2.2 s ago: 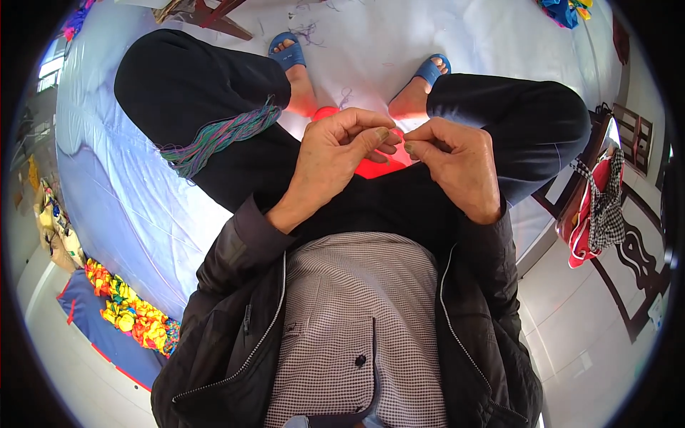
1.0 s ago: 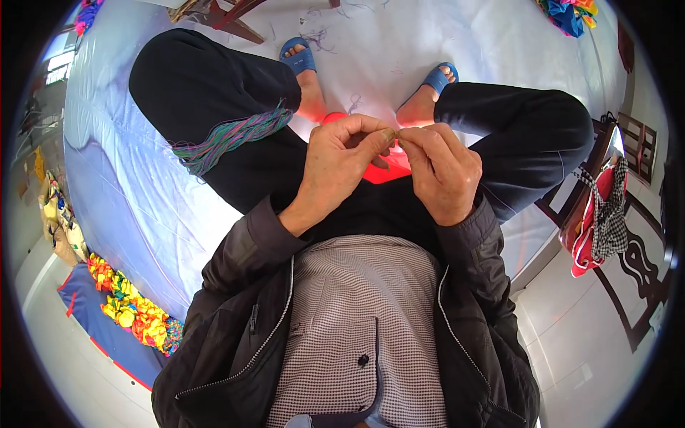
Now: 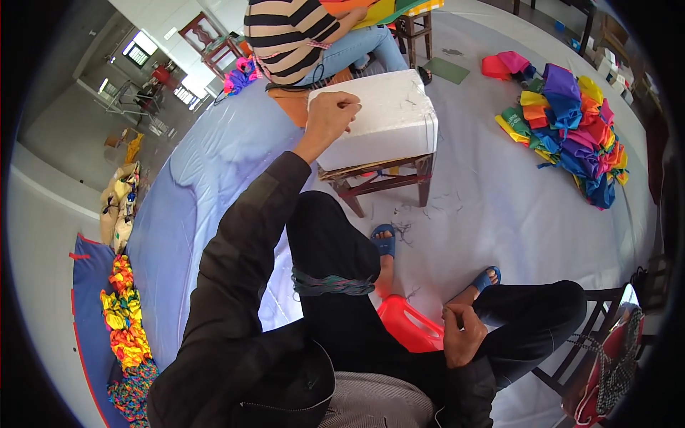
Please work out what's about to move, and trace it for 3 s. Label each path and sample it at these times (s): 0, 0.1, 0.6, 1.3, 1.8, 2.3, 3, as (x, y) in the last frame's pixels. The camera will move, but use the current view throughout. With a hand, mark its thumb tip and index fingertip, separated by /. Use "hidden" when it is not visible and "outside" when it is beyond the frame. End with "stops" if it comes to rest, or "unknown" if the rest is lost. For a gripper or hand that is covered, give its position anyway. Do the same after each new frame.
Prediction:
sewing needle: hidden hidden (400, 108) (408, 128) (453, 308) stops
left hand: (358, 105)/(358, 103) (375, 107)/(374, 104) (399, 106)/(397, 103) (402, 124)/(404, 126) (445, 309)/(450, 300) stops
right hand: (448, 312)/(453, 309) (448, 312)/(453, 309) (449, 310)/(453, 308) (461, 308)/(463, 308) stops

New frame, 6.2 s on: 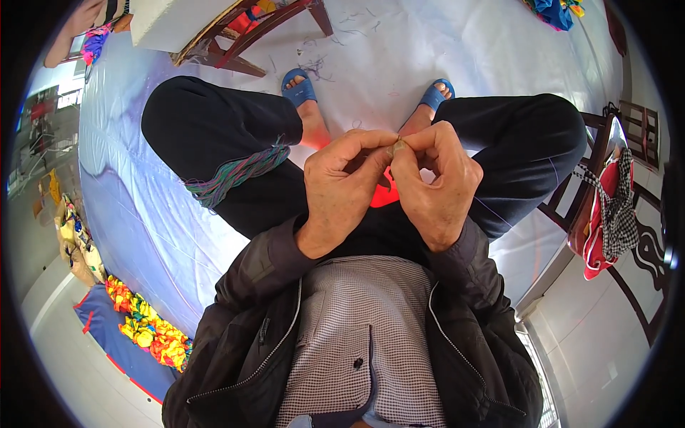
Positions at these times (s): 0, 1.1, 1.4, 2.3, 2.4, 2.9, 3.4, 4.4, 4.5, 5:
purple thread: (489, 210) (488, 210) (488, 209) (490, 192) (490, 191) (487, 191) (492, 183) (548, 152) (552, 151) (482, 86)
sewing needle: (398, 140) (393, 141) (392, 142) (450, 203) (449, 204) (446, 202) (442, 196) (343, 143) (348, 139) hidden
left hand: (393, 152)/(395, 137) (388, 152)/(392, 139) (386, 153)/(388, 139) (435, 203)/(444, 197) (434, 205)/(444, 198) (433, 203)/(441, 196) (428, 197)/(436, 190) (336, 145)/(338, 141) (338, 146)/(342, 140) (407, 127)/(430, 75)
right hand: (406, 143)/(411, 149) (397, 142)/(408, 142) (399, 143)/(403, 138) (553, 169)/(558, 167) (552, 167)/(556, 165) (550, 166)/(553, 165) (561, 170)/(562, 172) unknown

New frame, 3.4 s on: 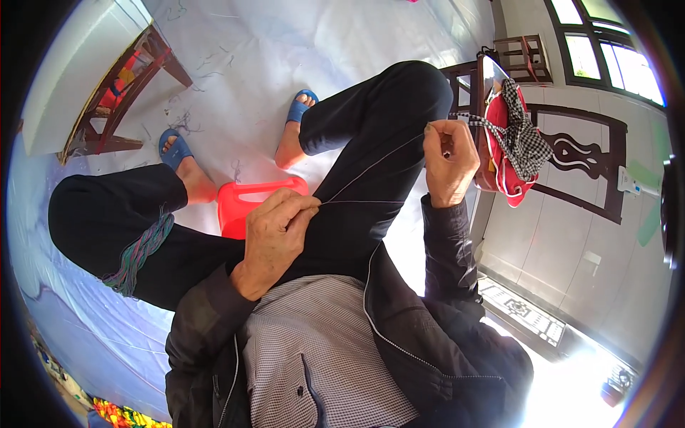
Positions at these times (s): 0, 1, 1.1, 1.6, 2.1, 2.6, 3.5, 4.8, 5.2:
purple thread: (366, 171) (402, 120) (406, 117) (286, 95) (257, 110) (260, 114) (263, 160) (253, 147) (266, 132)
sewing needle: (322, 203) (221, 191) (224, 185) hidden hidden hidden hidden hidden hidden
left hand: (310, 210)/(314, 201) (215, 195)/(216, 190) (218, 195)/(219, 188) (241, 163)/(242, 108) (246, 135)/(243, 87) (248, 130)/(244, 118) (221, 152)/(220, 146) (235, 154)/(231, 139) (256, 161)/(256, 146)
right hand: (435, 128)/(436, 130) (616, 101)/(613, 95) (622, 101)/(619, 95) (323, 75)/(303, 66) (270, 105)/(259, 99) (273, 109)/(261, 105) (301, 166)/(295, 141) (265, 154)/(263, 148) (283, 133)/(266, 133)

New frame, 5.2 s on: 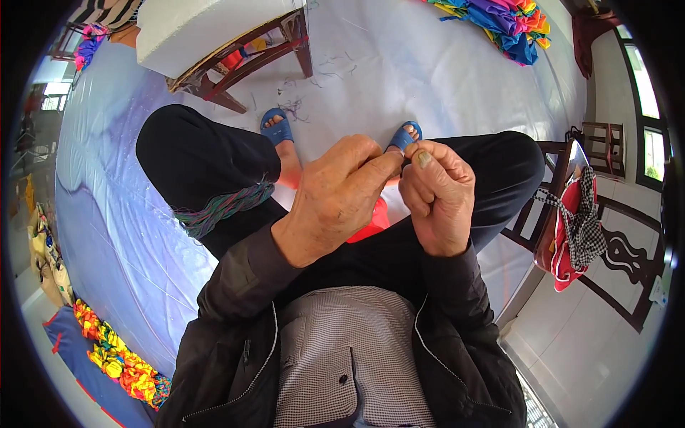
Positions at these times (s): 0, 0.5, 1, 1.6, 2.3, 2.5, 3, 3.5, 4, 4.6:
purple thread: (408, 152) (401, 151) (410, 152) (404, 162) (396, 182) (395, 179) (393, 179) (395, 183) (399, 186) (392, 178)
sewing needle: hidden hidden hidden hidden hidden hidden hidden hidden (391, 182) (379, 173)
left hand: (387, 172)/(398, 159) (375, 163)/(382, 149) (384, 172)/(396, 160) (384, 178)/(397, 164) (391, 178)/(400, 171) (385, 178)/(394, 171) (384, 179)/(393, 172) (385, 181)/(393, 176) (381, 183)/(387, 177) (364, 173)/(374, 168)
right hand: (421, 158)/(409, 153) (422, 157)/(410, 158) (423, 155)/(404, 160) (413, 165)/(410, 155) (402, 188)/(406, 185) (400, 186)/(404, 185) (398, 186)/(404, 183) (397, 191)/(407, 186) (404, 196)/(415, 191) (407, 195)/(419, 193)

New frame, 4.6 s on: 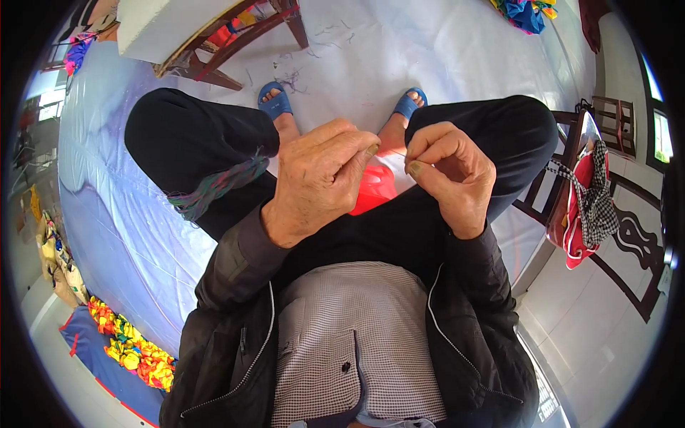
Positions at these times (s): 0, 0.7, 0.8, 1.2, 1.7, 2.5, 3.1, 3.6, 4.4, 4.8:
purple thread: (395, 153) (395, 156) (394, 153) (404, 155) (413, 139) (514, 101) (469, 81) (440, 16) (422, 12) (423, 15)
sewing needle: (380, 148) (372, 150) (373, 147) (378, 150) (365, 141) (359, 80) (265, 54) (177, 8) outside outside
left hand: (364, 148)/(375, 142) (363, 151)/(368, 144) (365, 151)/(370, 144) (368, 154)/(370, 147) (354, 147)/(358, 140) (335, 83)/(345, 82) (249, 58)/(259, 55) (166, 16)/(173, 11) outside outside
right hand: (412, 170)/(425, 169) (411, 167)/(432, 154) (414, 166)/(435, 154) (427, 158)/(448, 150) (472, 138)/(490, 136) (646, 188)/(648, 178) (618, 168)/(617, 163) (587, 123)/(588, 124) (537, 113)/(540, 110) (531, 113)/(535, 110)

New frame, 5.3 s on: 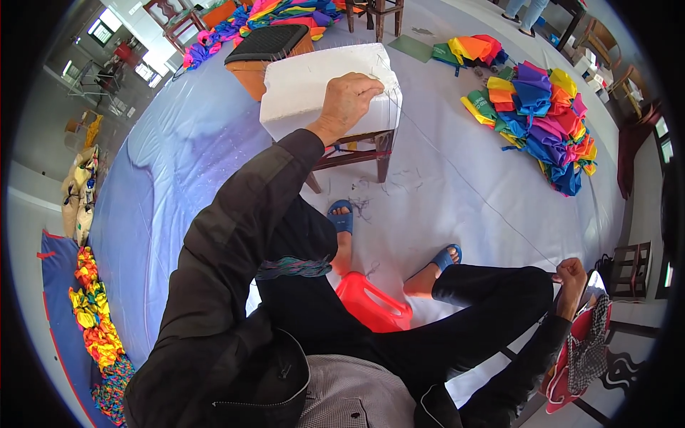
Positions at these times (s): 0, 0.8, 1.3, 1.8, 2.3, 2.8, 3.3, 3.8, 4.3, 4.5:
purple thread: hidden hidden hidden hidden (335, 260) (347, 261) (400, 264) (466, 343) (478, 350) (479, 352)
left hand: (378, 89)/(380, 87) (364, 87)/(370, 77) (304, 108)/(309, 91) (276, 247)/(283, 232) (291, 276)/(298, 260) (297, 274)/(306, 258) (299, 272)/(310, 254) (294, 267)/(303, 249) (299, 273)/(305, 252) (304, 282)/(306, 255)
right hand: (560, 268)/(563, 266) (437, 276)/(438, 271) (460, 275)/(458, 265) (340, 257)/(335, 250) (348, 255)/(343, 256) (373, 251)/(366, 255) (471, 274)/(461, 271) (589, 339)/(586, 342) (567, 390)/(564, 392) (547, 398)/(545, 397)

